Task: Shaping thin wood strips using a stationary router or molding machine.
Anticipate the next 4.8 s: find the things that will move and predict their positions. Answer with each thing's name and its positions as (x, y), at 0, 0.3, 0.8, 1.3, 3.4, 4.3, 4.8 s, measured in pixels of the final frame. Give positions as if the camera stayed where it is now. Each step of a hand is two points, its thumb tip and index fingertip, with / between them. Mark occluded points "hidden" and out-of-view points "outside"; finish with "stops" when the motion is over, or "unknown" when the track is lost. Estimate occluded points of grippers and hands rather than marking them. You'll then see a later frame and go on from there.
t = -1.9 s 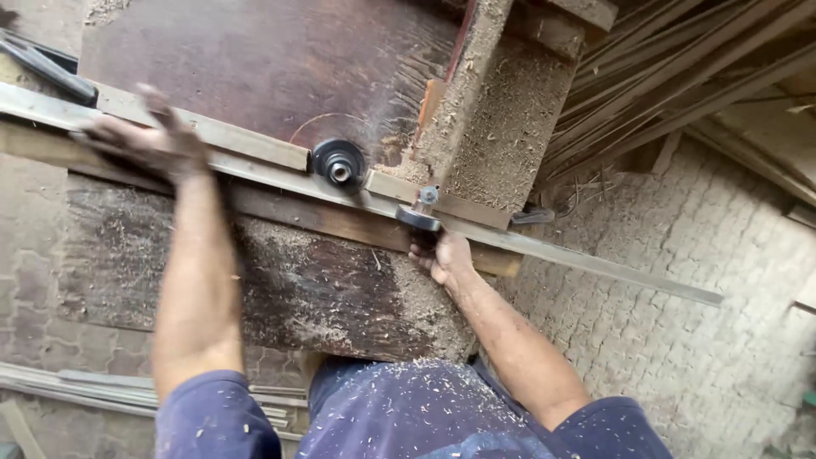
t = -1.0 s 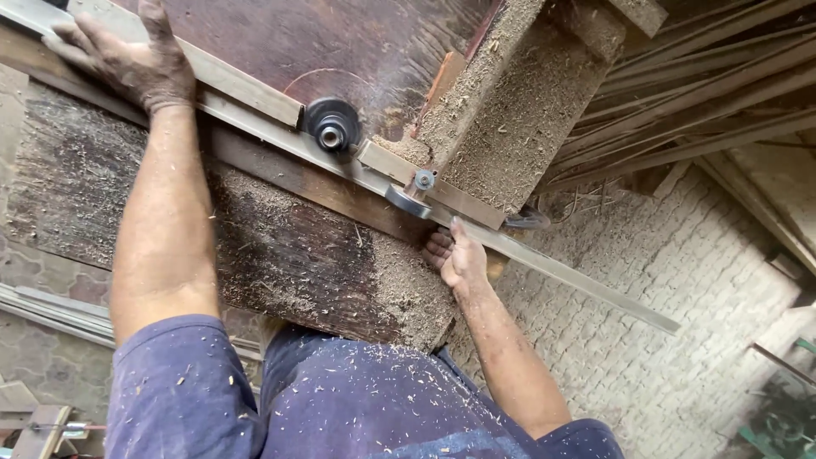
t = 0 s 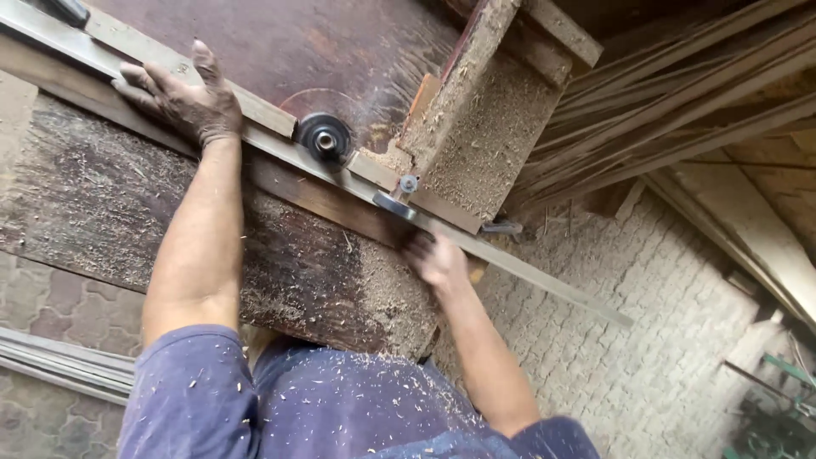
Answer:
long thin pale grooved wood strip: (242, 133) (243, 129) (263, 129) (261, 119) (245, 137) (245, 115) (249, 116)
left hand: (198, 52)/(131, 58) (187, 40)/(100, 35) (180, 46)/(104, 29) (179, 50)/(110, 39) (97, 41)/(117, 54) (172, 26)/(98, 19) (141, 41)/(141, 57)
right hand: (436, 219)/(425, 230) (487, 244)/(477, 249) (473, 233)/(460, 242) (446, 210)/(440, 222) (437, 222)/(424, 220) (497, 230)/(488, 238) (490, 225)/(481, 234)

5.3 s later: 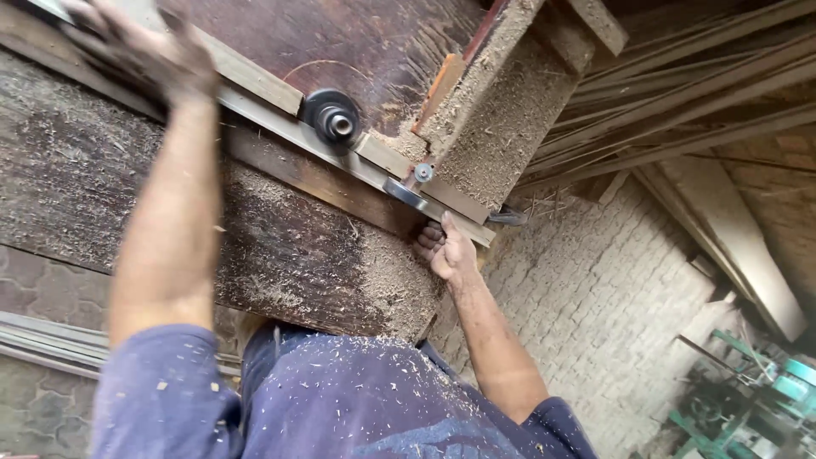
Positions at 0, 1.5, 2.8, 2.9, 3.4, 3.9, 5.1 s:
long thin pale grooved wood strip: (223, 97) (218, 80) (26, 15) outside outside outside outside
right hand: (448, 214)/(436, 223) (438, 205)/(422, 241) (416, 215)/(420, 210) (413, 208)/(422, 204) (310, 228)/(307, 225) (221, 120)/(224, 142) (72, 139)/(65, 151)

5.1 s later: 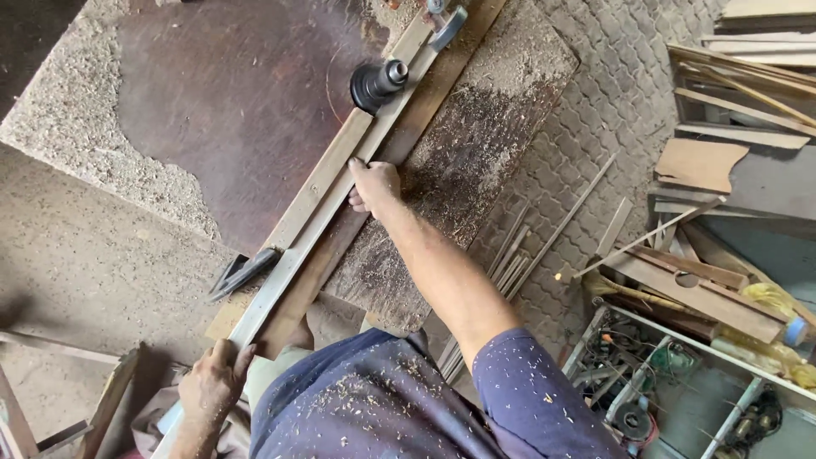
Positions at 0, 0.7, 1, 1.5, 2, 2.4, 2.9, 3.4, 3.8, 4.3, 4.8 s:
long thin pale grooved wood strip: (252, 319) (184, 307) (160, 310) (156, 314) (162, 320) (149, 322) (151, 316) (160, 328) (102, 312) (211, 271) (320, 231)
left hand: (251, 348)/(227, 360) (166, 342)/(138, 354) (151, 330)/(123, 339) (146, 337)/(118, 347) (159, 341)/(130, 355) (152, 338)/(121, 353) (155, 338)/(125, 351) (167, 343)/(140, 359) (102, 329)/(61, 340) (184, 278)/(155, 275) (321, 258)/(327, 236)
right hand: (355, 164)/(354, 176) (334, 157)/(334, 170) (335, 156)/(334, 169) (329, 157)/(327, 172) (321, 158)/(321, 173) (315, 156)/(316, 171) (312, 154)/(313, 168) (299, 150)/(302, 166) (302, 172)/(297, 174) (335, 235)/(369, 220) (325, 282)/(317, 278)

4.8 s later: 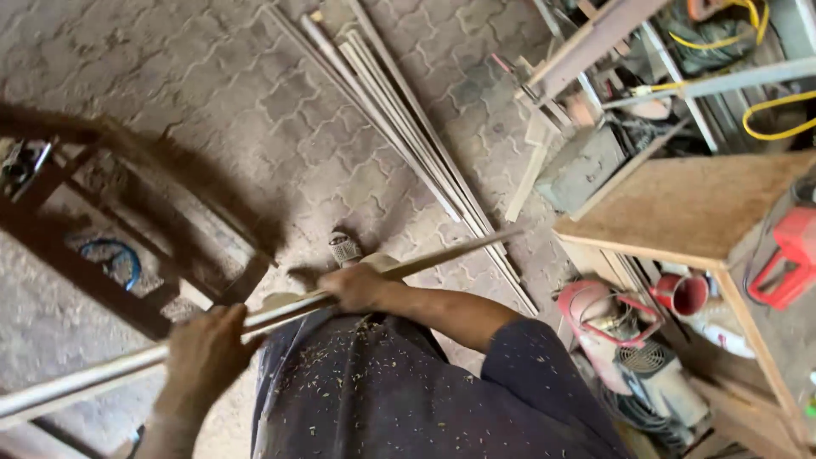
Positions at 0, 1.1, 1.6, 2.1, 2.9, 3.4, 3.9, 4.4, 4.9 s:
long thin pale grooved wood strip: (236, 329) outside hidden hidden hidden hidden hidden hidden hidden
left hand: (263, 330)/(240, 322) outside outside outside outside outside outside outside outside
right hand: (333, 289)/(332, 294) outside/(354, 11) outside outside outside outside outside outside outside

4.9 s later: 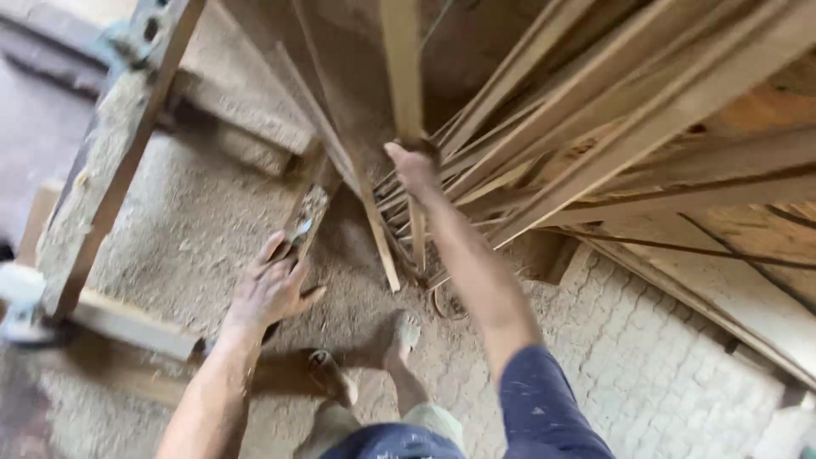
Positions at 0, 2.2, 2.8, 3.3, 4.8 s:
long thin brownish wood strip: (407, 108) (186, 409) (296, 330) (279, 313) (249, 296)
left hand: (318, 293)/(308, 251) (140, 405)/(172, 404) (138, 313)/(144, 325) (124, 269)/(126, 276) (24, 249)/(13, 226)
right hand: (377, 149)/(400, 147) (328, 458)/(354, 458) (430, 370)/(450, 392) (398, 355)/(413, 381) (378, 330)/(397, 356)

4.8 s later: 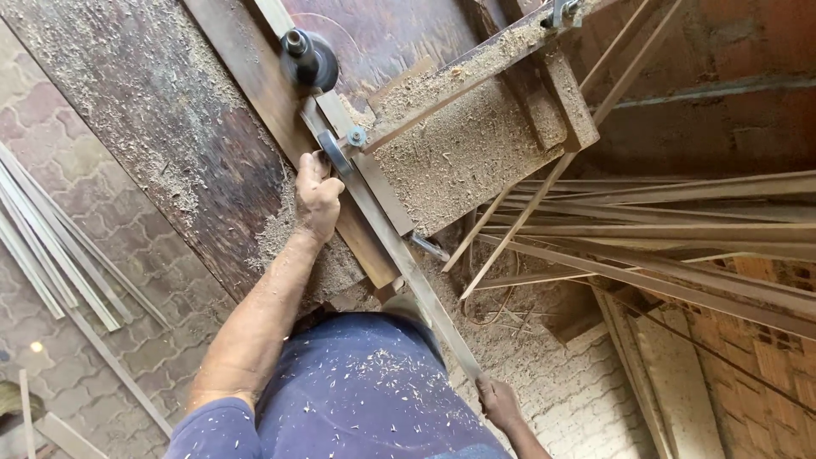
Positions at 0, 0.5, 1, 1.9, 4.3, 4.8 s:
long thin brownish wood strip: (433, 309) (434, 310) (436, 315) (439, 321) (433, 280) (440, 257)
left hand: (335, 188)/(335, 160) (363, 236)/(332, 198) (360, 234)/(338, 194) (360, 217)/(346, 174) unknown
right hand: (482, 377)/(480, 402) (483, 378)/(482, 402) (481, 380)/(481, 406) (475, 378)/(473, 403) (474, 356)/(471, 384) (448, 296)/(427, 290)

